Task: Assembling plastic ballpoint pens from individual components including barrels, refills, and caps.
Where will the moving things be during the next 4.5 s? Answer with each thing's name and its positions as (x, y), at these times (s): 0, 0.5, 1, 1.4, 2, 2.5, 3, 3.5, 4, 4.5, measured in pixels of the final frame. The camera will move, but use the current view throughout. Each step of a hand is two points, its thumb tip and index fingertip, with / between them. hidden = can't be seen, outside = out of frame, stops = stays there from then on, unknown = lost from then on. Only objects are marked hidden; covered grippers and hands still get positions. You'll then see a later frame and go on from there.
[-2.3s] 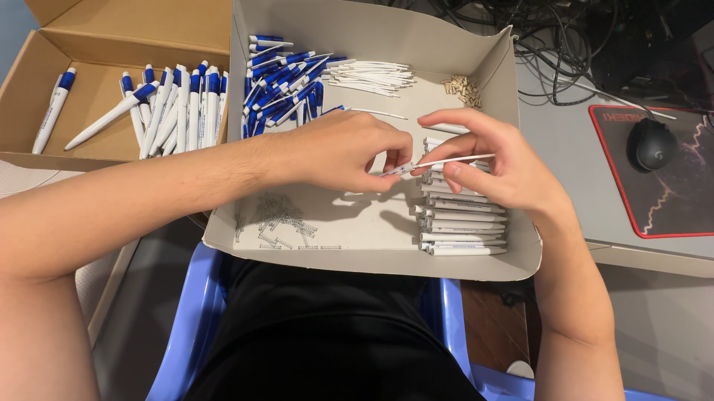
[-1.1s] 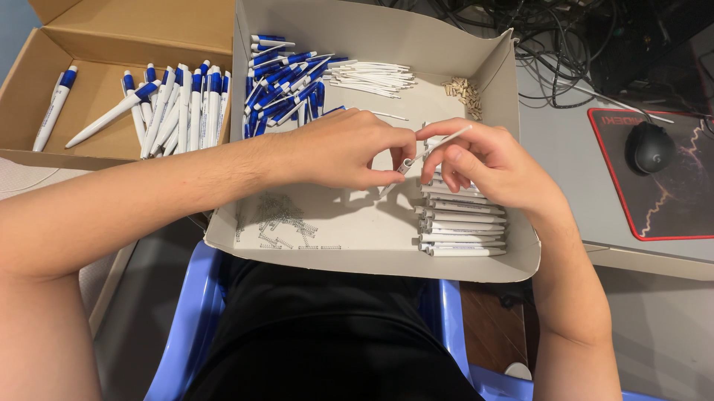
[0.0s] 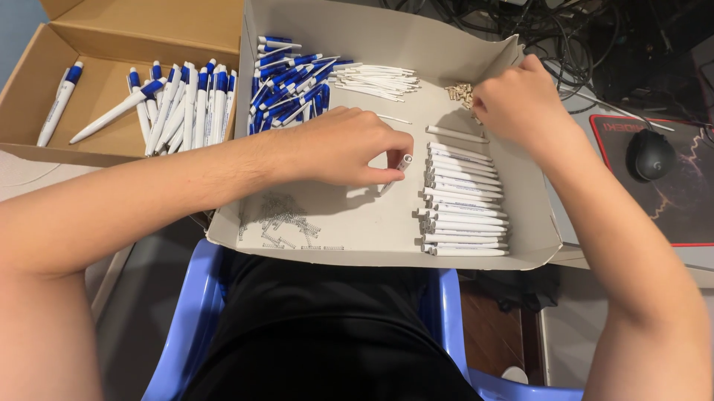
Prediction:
left hand: (398, 176)/(396, 168) (393, 179)/(385, 173) stops
right hand: (495, 99)/(502, 120) (501, 114)/(500, 126) (493, 120)/(494, 125) (485, 125)/(488, 132) (479, 130)/(484, 139) (474, 132)/(481, 141) (485, 129)/(480, 148) (477, 135)/(484, 142) (485, 136)/(483, 152) (489, 139)/(491, 146)

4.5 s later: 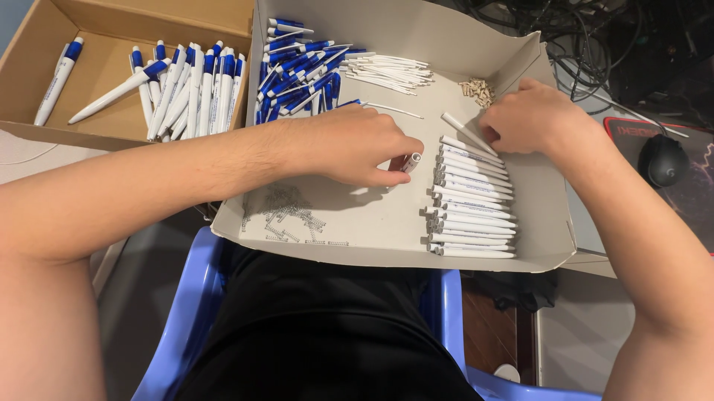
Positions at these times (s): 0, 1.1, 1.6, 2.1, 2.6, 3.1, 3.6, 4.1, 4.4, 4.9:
blue pen cap with clip: hidden hidden hidden hidden hidden (394, 94) (427, 118) (422, 137) (420, 139) (419, 142)
left hand: (404, 178)/(394, 170) (408, 178)/(389, 169) (399, 176)/(398, 166) (270, 176)/(279, 153) (274, 149)/(289, 150) (396, 118)/(397, 104) (424, 123)/(434, 125) (416, 149)/(420, 146) (414, 145)/(408, 142) (397, 137)/(405, 145)
right hand: (503, 136)/(505, 143) (431, 156)/(432, 159) (430, 157)/(422, 151) (434, 155)/(435, 160) (435, 151)/(438, 156) (430, 163)/(432, 154) (426, 163)/(428, 153) (423, 162)/(418, 163) stops

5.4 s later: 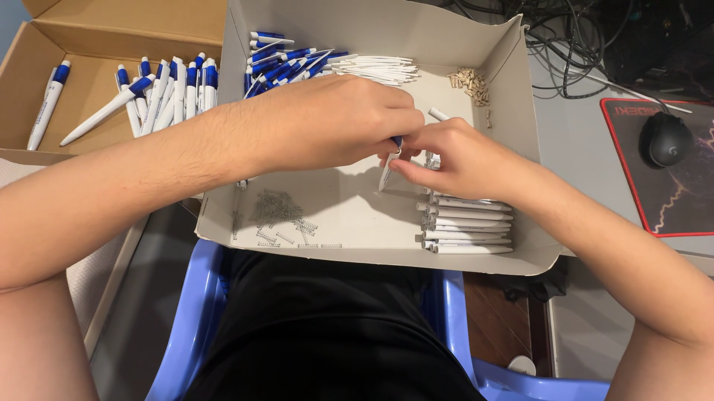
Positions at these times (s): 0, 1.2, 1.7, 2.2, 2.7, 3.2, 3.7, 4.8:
white printed pen barrel: (387, 170) (420, 144) (420, 144) (415, 144) (415, 142) (412, 136) (414, 145) (413, 143)
blue pen cap with clip: (396, 140) (373, 126) (370, 141) (372, 143) (369, 139) (358, 135) hidden hidden
left hand: (374, 138)/(375, 144) (378, 140)/(391, 124) (376, 154)/(376, 153) (375, 152)/(374, 148) (381, 142)/(374, 146) (374, 143)/(371, 142) (372, 133)/(366, 149) (374, 135)/(371, 149)
right hand: (396, 167)/(398, 171) (403, 150)/(402, 155) (404, 147)/(396, 143) (401, 143)/(395, 145) (406, 150)/(392, 134) (412, 137)/(404, 140) (411, 149)/(402, 137) (407, 147)/(398, 149)

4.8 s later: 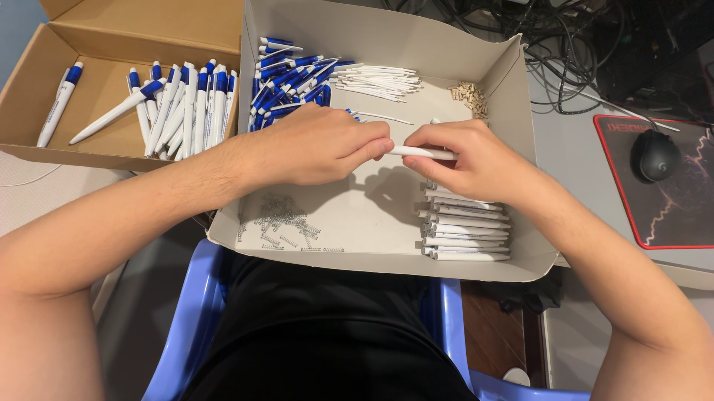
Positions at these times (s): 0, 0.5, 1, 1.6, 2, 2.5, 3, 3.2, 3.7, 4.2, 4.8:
blue pen cap with clip: hidden (371, 146) hidden hidden hidden hidden (364, 151) (365, 153) hidden hidden (361, 156)
left hand: (381, 143)/(376, 157) (383, 150)/(378, 156) (382, 142)/(374, 159) (382, 147)/(375, 159) (382, 145)/(371, 162) (383, 152)/(376, 161) (384, 156)/(376, 161) (385, 159)/(380, 160) (387, 150)/(372, 168) (382, 159)/(371, 169) (386, 166)/(378, 166)
right hand: (411, 155)/(402, 157) (411, 151)/(411, 175) (410, 157)/(407, 166) (411, 154)/(413, 170) (411, 158)/(410, 169) (409, 153)/(418, 175) (408, 156)/(420, 179) (408, 154)/(424, 181) (410, 158)/(412, 174) (412, 160)/(410, 165) (407, 156)/(424, 185)

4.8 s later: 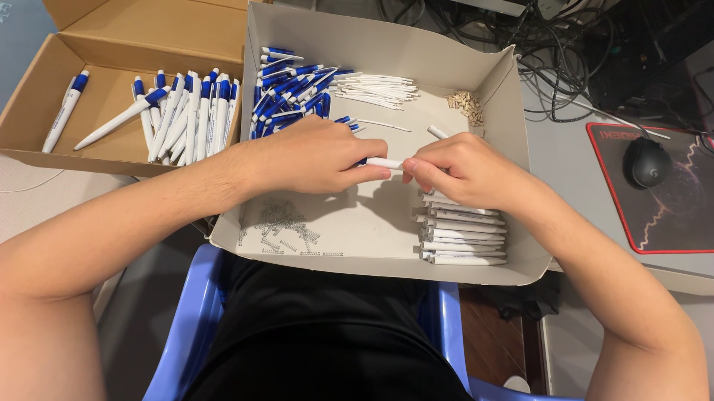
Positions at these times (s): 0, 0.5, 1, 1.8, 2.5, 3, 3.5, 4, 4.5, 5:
white printed pen barrel: (406, 166) (411, 163) (411, 160) (413, 161) (404, 143) (197, 29) (175, 100) (193, 119) hidden hidden
blue pen cap with clip: (360, 162) hidden hidden hidden (357, 128) (258, 77) (177, 35) (207, 69) hidden hidden
left hand: (385, 171)/(377, 171) (384, 160)/(377, 170) (383, 164)/(379, 171) (382, 161)/(379, 171) (389, 150)/(380, 129) (171, 5)/(175, 29) (196, 42)/(184, 33) (226, 79)/(214, 65) (239, 38)/(229, 52) (291, 218)/(301, 206)
right hand: (405, 161)/(422, 190) (407, 163)/(411, 180) (410, 165)/(403, 164) (408, 164)/(406, 170) (422, 144)/(413, 159) (456, 148)/(448, 156) (450, 152)/(449, 159) (450, 144)/(446, 152) (444, 133)/(445, 146) (450, 135)/(442, 136)

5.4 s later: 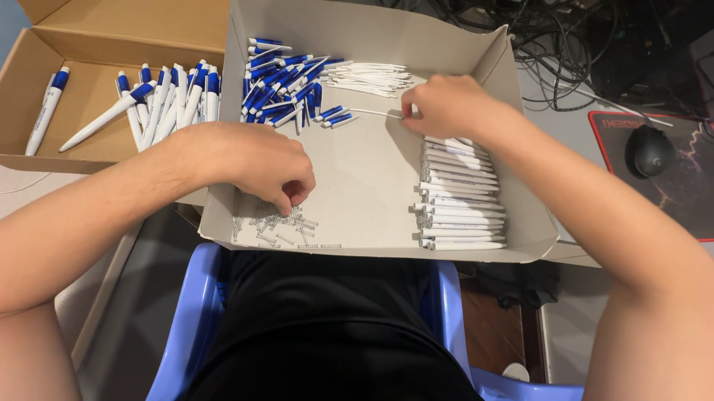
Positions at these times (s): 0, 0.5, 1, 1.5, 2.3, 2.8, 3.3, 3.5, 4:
slightly bent white ink refill: (375, 113) (375, 113) (381, 88) (386, 69) (374, 67) (421, 33) (397, 90) (390, 116) (408, 139)
small metal spring: hidden hidden hidden (307, 196) (312, 190) (351, 130) (353, 151) (366, 145) (380, 151)
left hand: (281, 213)/(285, 206) (284, 210)/(284, 206) (291, 204)/(280, 206) (294, 190)/(299, 203) (305, 188)/(296, 195) (344, 134)/(345, 138) (339, 156)/(352, 151) (357, 150)/(364, 142) (371, 155)/(375, 149)
right hand: (411, 121)/(413, 120) (405, 120)/(405, 117) (411, 118)/(418, 116) (417, 90)/(428, 96) (404, 84)/(404, 98) (414, 75)/(418, 79) (401, 122)/(397, 119) (396, 138)/(389, 134) (393, 152)/(391, 163)

